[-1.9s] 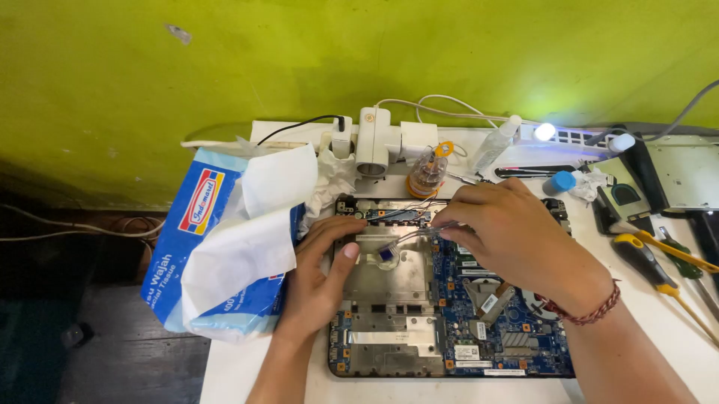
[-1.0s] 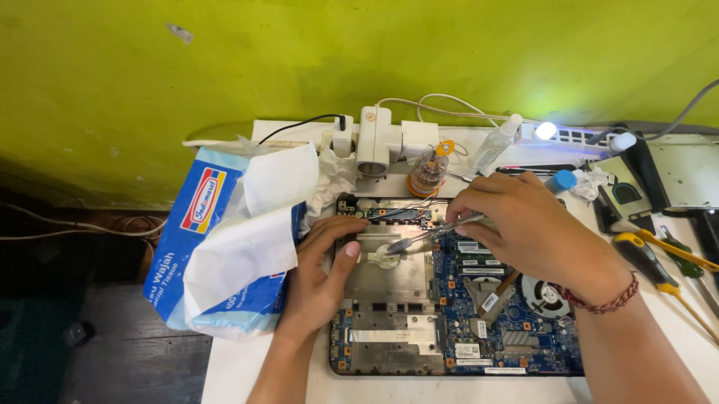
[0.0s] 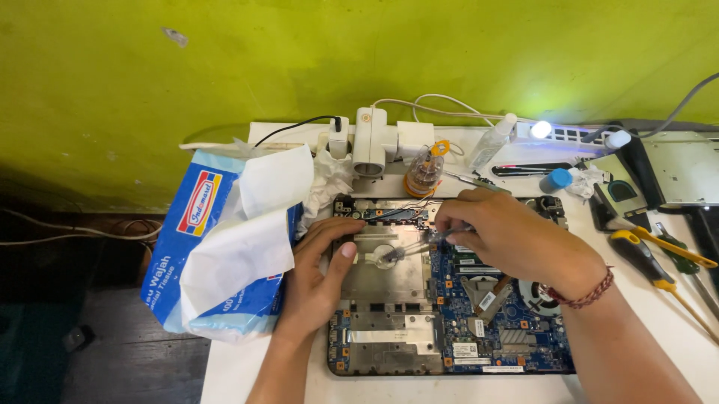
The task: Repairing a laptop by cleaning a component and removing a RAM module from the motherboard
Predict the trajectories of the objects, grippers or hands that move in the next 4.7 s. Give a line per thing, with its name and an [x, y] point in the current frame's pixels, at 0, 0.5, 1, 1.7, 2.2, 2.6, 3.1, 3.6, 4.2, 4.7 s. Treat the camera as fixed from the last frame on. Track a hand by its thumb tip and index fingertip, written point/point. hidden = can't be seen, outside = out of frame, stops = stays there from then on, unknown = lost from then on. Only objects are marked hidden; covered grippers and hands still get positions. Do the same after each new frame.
clear toothbrush with dark blue bristles: [424, 245] [423, 240] [418, 238] [407, 231] [401, 234] [393, 252] [404, 229] [385, 261] [383, 266] [395, 225]
left hand: [349, 243]/[363, 229] [346, 240]/[360, 227] [346, 241]/[360, 228] [340, 240]/[360, 226] [313, 237]/[356, 226] [309, 238]/[355, 225] [311, 237]/[356, 225] [309, 239]/[348, 209] stops
right hand: [452, 237]/[442, 236] [453, 235]/[441, 229] [448, 236]/[432, 223] [436, 237]/[418, 222] [425, 235]/[411, 228] [417, 248]/[405, 244] [427, 237]/[419, 233] [408, 260]/[397, 256] [404, 262]/[389, 258] [420, 235]/[407, 225]

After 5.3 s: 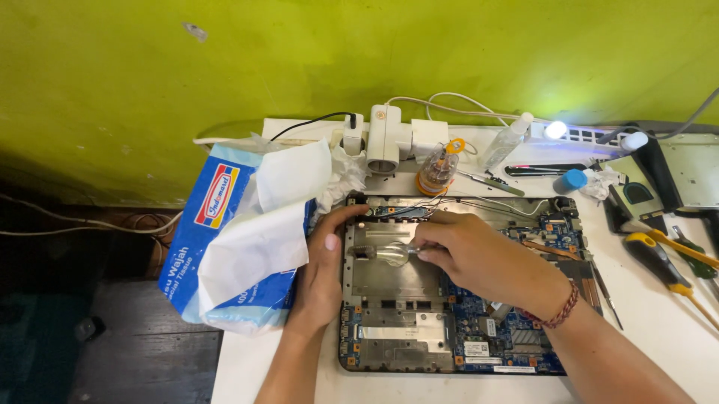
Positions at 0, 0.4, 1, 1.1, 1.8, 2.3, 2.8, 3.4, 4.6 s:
clear toothbrush with dark blue bristles: [402, 249] [416, 239] [410, 260] [408, 263] [408, 270] [405, 274] [390, 284] [391, 246] [395, 225]
right hand: [425, 253]/[414, 248] [441, 241]/[429, 239] [431, 258]/[420, 256] [427, 260]/[416, 258] [426, 266]/[421, 270] [426, 272]/[423, 278] [408, 281]/[402, 284] [412, 253]/[407, 250] [417, 234]/[411, 227]

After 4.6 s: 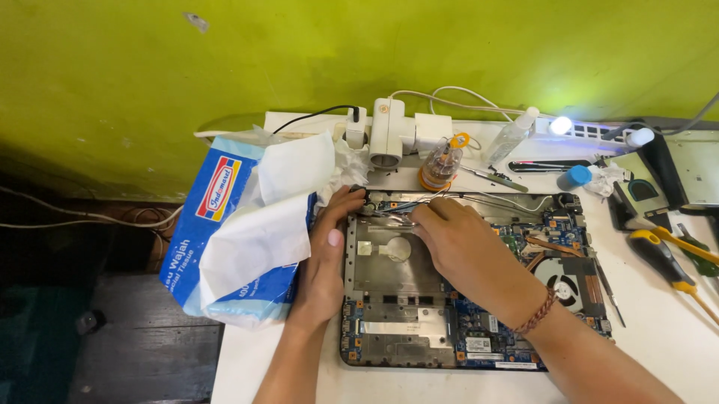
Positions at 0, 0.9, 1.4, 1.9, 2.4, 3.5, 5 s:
clear toothbrush with dark blue bristles: [397, 221] [395, 254] [413, 246] [410, 240] [454, 262] [469, 254] [456, 317]
left hand: [330, 232]/[364, 202] [331, 234]/[365, 209] [333, 231]/[368, 213] [334, 232]/[369, 214] [337, 234]/[371, 219] stops
right hand: [419, 230]/[413, 224] [420, 256]/[409, 258] [439, 258]/[428, 253] [437, 251]/[431, 253] [488, 276]/[472, 262] [507, 264]/[495, 258] [487, 323]/[474, 317]

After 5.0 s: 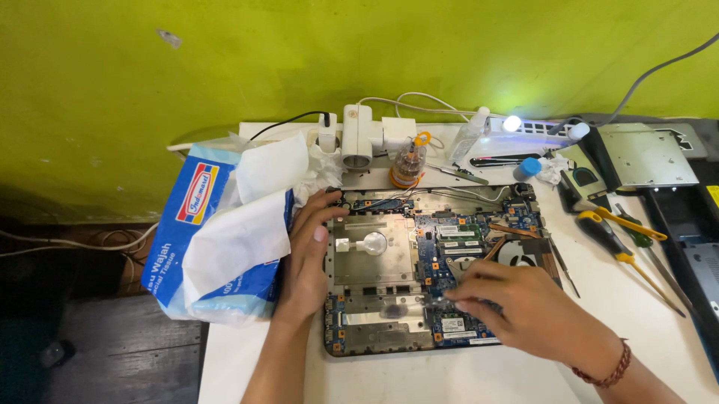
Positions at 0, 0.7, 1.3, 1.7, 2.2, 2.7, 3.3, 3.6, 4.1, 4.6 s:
clear toothbrush with dark blue bristles: [431, 302] [442, 301] [404, 290] [395, 279] [399, 284] [400, 314] [397, 317] [394, 311] [397, 316] [397, 323]
right hand: [459, 304]/[448, 300] [472, 305]/[461, 301] [434, 292]/[421, 290] [424, 280]/[414, 274] [419, 287]/[421, 278] [416, 312]/[425, 304] [412, 314]/[420, 308] [408, 310]/[418, 305] [412, 310]/[421, 303] [413, 320]/[424, 314]

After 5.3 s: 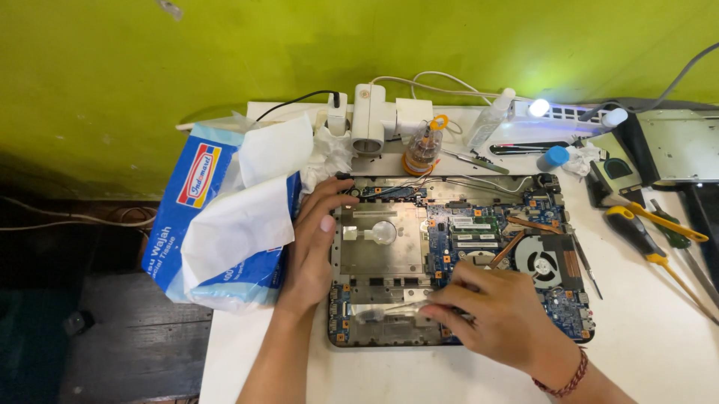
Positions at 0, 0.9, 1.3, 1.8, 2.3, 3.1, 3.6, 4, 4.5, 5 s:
clear toothbrush with dark blue bristles: [407, 309] [397, 332] [376, 344] [386, 330] [372, 337] [385, 308] [370, 338] [373, 310] [372, 305] [374, 303]
right hand: [422, 310]/[435, 305] [411, 327]/[430, 319] [390, 346]/[413, 338] [399, 331]/[417, 321] [387, 339]/[406, 329] [399, 315]/[421, 309] [381, 344]/[406, 334] [389, 318]/[408, 312] [387, 313]/[404, 305] [392, 307]/[416, 305]

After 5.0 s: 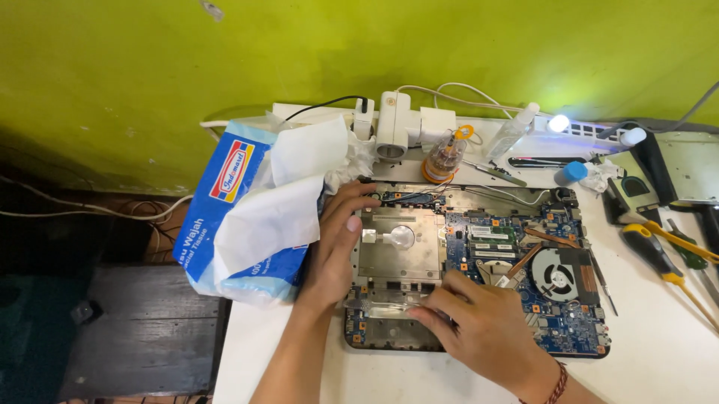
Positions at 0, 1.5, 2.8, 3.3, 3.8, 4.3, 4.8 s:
clear toothbrush with dark blue bristles: [392, 305] [456, 325] [482, 334] [491, 328] [486, 326] [465, 327] [446, 324]
right hand: [411, 311]/[433, 309] [473, 323]/[491, 323] [497, 331]/[517, 331] [511, 324]/[533, 331] [501, 325]/[525, 328] [483, 324]/[499, 324] [466, 324]/[482, 325]

